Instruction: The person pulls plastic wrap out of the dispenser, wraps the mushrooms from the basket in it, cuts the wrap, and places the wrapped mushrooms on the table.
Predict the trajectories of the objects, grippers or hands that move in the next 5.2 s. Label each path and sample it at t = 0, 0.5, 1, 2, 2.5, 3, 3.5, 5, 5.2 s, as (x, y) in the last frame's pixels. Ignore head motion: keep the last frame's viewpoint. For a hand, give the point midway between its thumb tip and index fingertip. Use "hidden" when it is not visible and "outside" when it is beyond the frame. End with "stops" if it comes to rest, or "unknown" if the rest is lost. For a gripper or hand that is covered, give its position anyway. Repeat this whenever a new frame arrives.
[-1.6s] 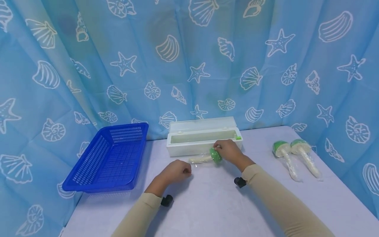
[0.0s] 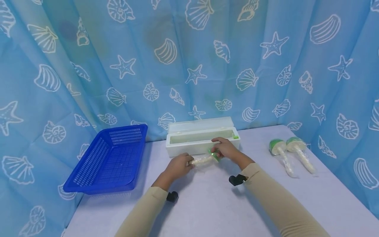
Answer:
green-capped mushroom in plastic wrap: (205, 159) (198, 151) (201, 150) (209, 153) (211, 155) (209, 154) (210, 155) (212, 164) (213, 165)
left hand: (196, 161) (188, 157) (192, 157) (199, 158) (205, 162) (198, 159) (206, 159) (207, 175) (208, 177)
right hand: (215, 142) (224, 146) (217, 147) (217, 139) (218, 139) (214, 140) (214, 141) (214, 148) (215, 148)

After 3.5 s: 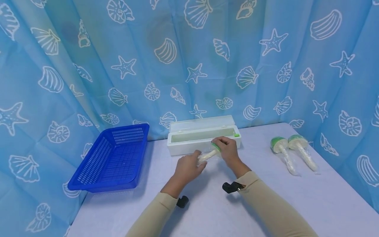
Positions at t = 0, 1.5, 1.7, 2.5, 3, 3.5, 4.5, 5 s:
green-capped mushroom in plastic wrap: (210, 153) (212, 162) (214, 163) (213, 159) (207, 145) (206, 150) (230, 147) (253, 151)
left hand: (206, 157) (208, 173) (209, 175) (203, 171) (205, 160) (198, 146) (187, 149) (177, 155)
right hand: (215, 139) (214, 146) (216, 147) (222, 138) (210, 152) (208, 158) (232, 154) (254, 156)

